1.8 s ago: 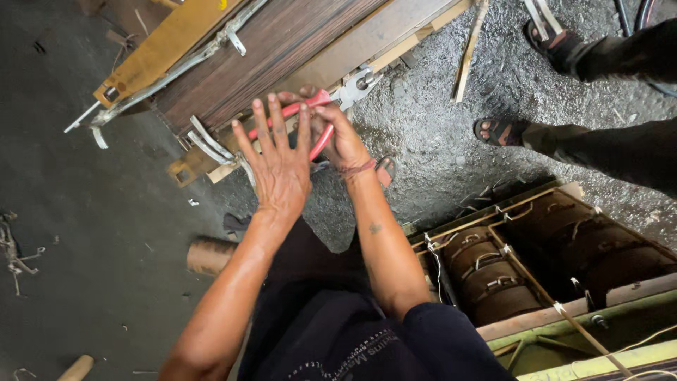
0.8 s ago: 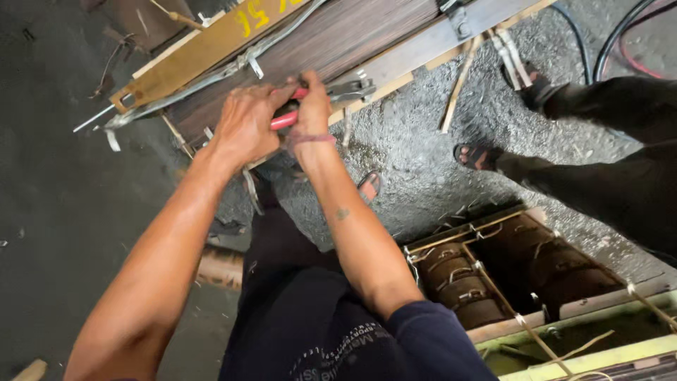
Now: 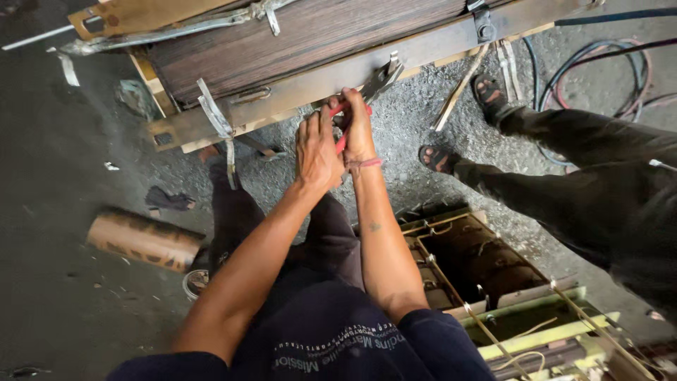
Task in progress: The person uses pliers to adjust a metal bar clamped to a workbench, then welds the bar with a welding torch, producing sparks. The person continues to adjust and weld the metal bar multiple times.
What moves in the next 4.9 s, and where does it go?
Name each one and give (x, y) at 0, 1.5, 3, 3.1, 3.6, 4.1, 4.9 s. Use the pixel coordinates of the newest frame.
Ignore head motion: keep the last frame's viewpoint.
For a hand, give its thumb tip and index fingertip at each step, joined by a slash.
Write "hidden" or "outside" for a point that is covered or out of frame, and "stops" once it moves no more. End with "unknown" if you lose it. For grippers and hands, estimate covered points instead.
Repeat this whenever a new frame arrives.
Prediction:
red-handled pliers: (354, 103) (379, 172) (385, 116) (389, 115) (390, 117) (399, 121) (404, 111)
silver metal lead strip: (394, 66) (380, 77) (380, 77) (380, 77) (385, 65) (388, 65) (377, 55)
left hand: (339, 146)/(322, 107) (280, 245)/(280, 224) (378, 158)/(389, 148) (383, 160)/(396, 147) (392, 164)/(409, 147) (408, 169)/(416, 165) (423, 164)/(438, 136)
right hand: (347, 91)/(341, 100) (359, 170)/(368, 167) (394, 113)/(397, 131) (391, 110)/(394, 129) (389, 118)/(385, 122) (385, 140)/(391, 142) (396, 126)/(399, 136)

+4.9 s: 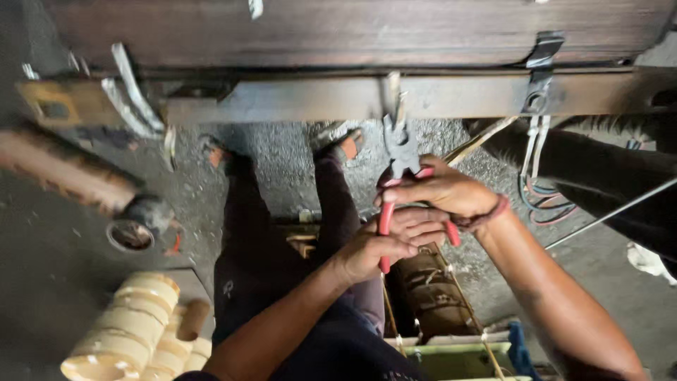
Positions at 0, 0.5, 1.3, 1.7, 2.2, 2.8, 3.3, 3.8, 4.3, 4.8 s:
red-handled pliers: (405, 173) (401, 170) (400, 183) (334, 168) (361, 166) (352, 142) (361, 142) (331, 141) (403, 243) (525, 203)
silver metal lead strip: (395, 95) (384, 104) (389, 120) (389, 120) (398, 128) (395, 95) (397, 91) (395, 104) stops
left hand: (406, 250)/(436, 218) (418, 245)/(443, 233) (378, 233)/(430, 242) (325, 244)/(315, 184) (391, 244)/(352, 183) (326, 202)/(334, 176) (327, 188)/(322, 187) (298, 198)/(304, 191) (382, 297)/(399, 256) (503, 225)/(495, 211)
right hand: (389, 193)/(388, 199) (385, 157)/(380, 186) (411, 185)/(381, 181) (320, 184)/(303, 183) (357, 158)/(348, 174) (338, 137)/(339, 146) (346, 127)/(349, 143) (323, 128)/(309, 129) (387, 245)/(381, 242) (532, 218)/(517, 229)

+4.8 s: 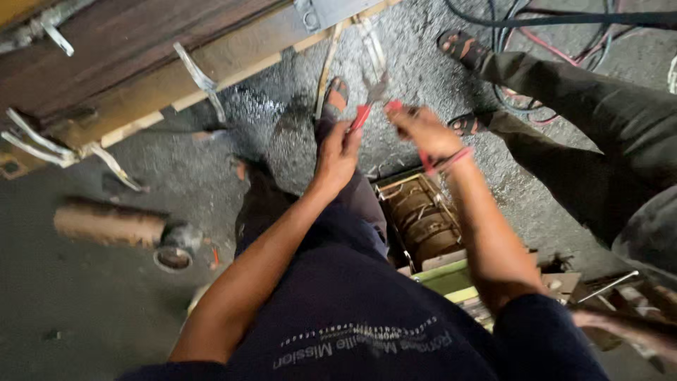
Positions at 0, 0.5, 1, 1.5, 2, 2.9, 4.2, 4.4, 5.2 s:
red-handled pliers: (378, 104) (388, 70) (367, 86) (347, 91) (350, 88) (329, 71) (331, 55) (321, 68) (326, 70)
double silver metal lead strip: (372, 44) (368, 35) (374, 47) (375, 50) (375, 53) (365, 36) (357, 31) (362, 34) (347, 35)
left hand: (359, 129)/(354, 121) (385, 87)/(390, 93) (354, 105)/(354, 104) (340, 120)/(338, 102) (343, 120)/(341, 97) (300, 112)/(307, 108) (293, 111)/(314, 101) (292, 123)/(310, 109) (293, 89)/(294, 74)
right hand: (389, 114)/(396, 130) (402, 59)/(405, 75) (373, 89)/(375, 107) (336, 97)/(328, 104) (346, 87)/(343, 95) (306, 68)/(307, 87) (311, 55)/(314, 59) (299, 68)/(311, 71) (336, 70)/(322, 91)

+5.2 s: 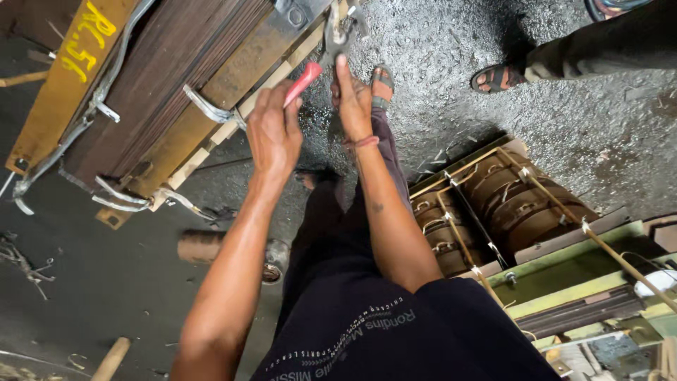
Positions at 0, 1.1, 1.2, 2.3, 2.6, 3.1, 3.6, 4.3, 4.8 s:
red-handled pliers: (328, 66) (303, 42) (310, 52) (376, 55) (395, 54) (417, 46) (352, 129) (299, 24) (304, 31)
double silver metal lead strip: (341, 19) (335, 5) (337, 8) (332, 1) outside outside (349, 1) (349, 1) (346, 6)
left hand: (292, 98)/(289, 81) (265, 78)/(264, 50) (261, 84)/(263, 53) (384, 104)/(395, 96) (420, 100)/(429, 81) (464, 98)/(476, 82) (351, 160)/(352, 125) (276, 64)/(258, 17) (254, 57)/(246, 32)
right hand: (344, 62)/(337, 89) (315, 45)/(298, 44) (308, 49)/(295, 52) (358, 78)/(360, 57) (368, 85)/(372, 73) (376, 75)/(379, 66) (326, 128)/(347, 96) (295, 20)/outside (298, 12)/(280, 28)

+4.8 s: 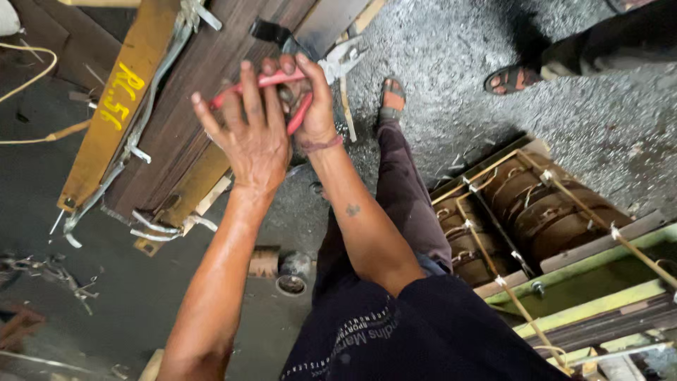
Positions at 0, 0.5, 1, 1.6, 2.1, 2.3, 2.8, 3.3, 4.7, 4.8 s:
red-handled pliers: (312, 76) (305, 73) (300, 42) (328, 72) (325, 74) (344, 80) (406, 47) (420, 47) (432, 38) (436, 37)
double silver metal lead strip: (350, 51) (348, 40) (351, 9) (356, 15) (359, 16) (358, 9) outside (418, 4) outside outside
left hand: (268, 105)/(260, 84) (271, 104)/(252, 85) (268, 96)/(256, 97) (313, 126)/(301, 110) (315, 127)/(298, 107) (394, 155)/(326, 121) (436, 89)/(431, 79) (455, 93)/(431, 63) (492, 62)/(476, 36) (488, 44)/(470, 22)
right hand: (306, 59)/(290, 74) (313, 55)/(288, 65) (286, 18)/(287, 37) (319, 60)/(309, 77) (321, 64)/(308, 74) (348, 79)/(334, 88) (386, 78)/(415, 33) (377, 82)/(407, 31) (407, 68)/outside (405, 63)/outside

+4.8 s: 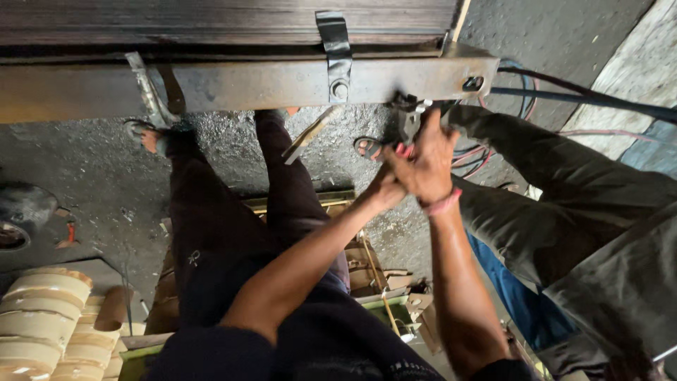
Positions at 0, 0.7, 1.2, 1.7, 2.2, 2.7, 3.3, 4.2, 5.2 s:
red-handled pliers: (409, 143) (409, 133) (428, 132) (410, 158) (383, 161) (392, 171) (398, 162) (386, 183) (242, 138)
double silver metal lead strip: (420, 107) (416, 111) (403, 86) (413, 86) (416, 104) (411, 102) (412, 106) (400, 102) (350, 142)
left hand: (427, 171)/(426, 146) (427, 146)/(430, 132) (478, 159)/(471, 153) (405, 231)/(423, 213) (357, 225)/(392, 220) (377, 239)/(412, 228) (384, 235)/(422, 208) (370, 243)/(400, 217) (286, 181)/(272, 138)
right hand: (384, 148)/(429, 103) (388, 132)/(407, 105) (410, 161)/(421, 135) (387, 190)/(407, 173) (380, 164)/(382, 160) (391, 173)/(376, 179) (396, 148)/(381, 162) (365, 190)/(378, 184) (234, 168)/(240, 123)

